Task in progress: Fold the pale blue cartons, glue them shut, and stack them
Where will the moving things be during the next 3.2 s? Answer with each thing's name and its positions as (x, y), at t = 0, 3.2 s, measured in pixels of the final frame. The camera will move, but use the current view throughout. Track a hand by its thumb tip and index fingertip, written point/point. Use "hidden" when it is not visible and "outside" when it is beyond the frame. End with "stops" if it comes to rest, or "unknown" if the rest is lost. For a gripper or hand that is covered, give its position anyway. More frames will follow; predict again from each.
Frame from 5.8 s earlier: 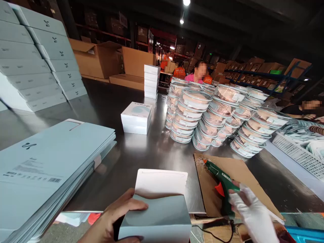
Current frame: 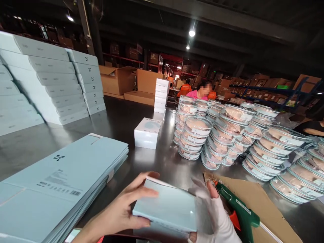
pale blue carton: (167, 206) (150, 122)
left hand: (150, 222)/(155, 194) (136, 212)/(142, 182)
right hand: (196, 226)/(204, 182) (201, 206)/(216, 171)

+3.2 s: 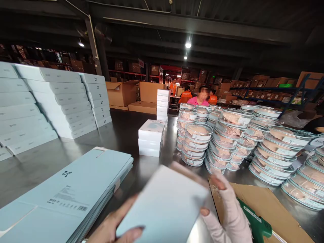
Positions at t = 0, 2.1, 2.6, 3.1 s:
green hot glue gun: (254, 221) hidden (256, 238) (244, 224)
pale blue carton: (163, 208) hidden hidden outside

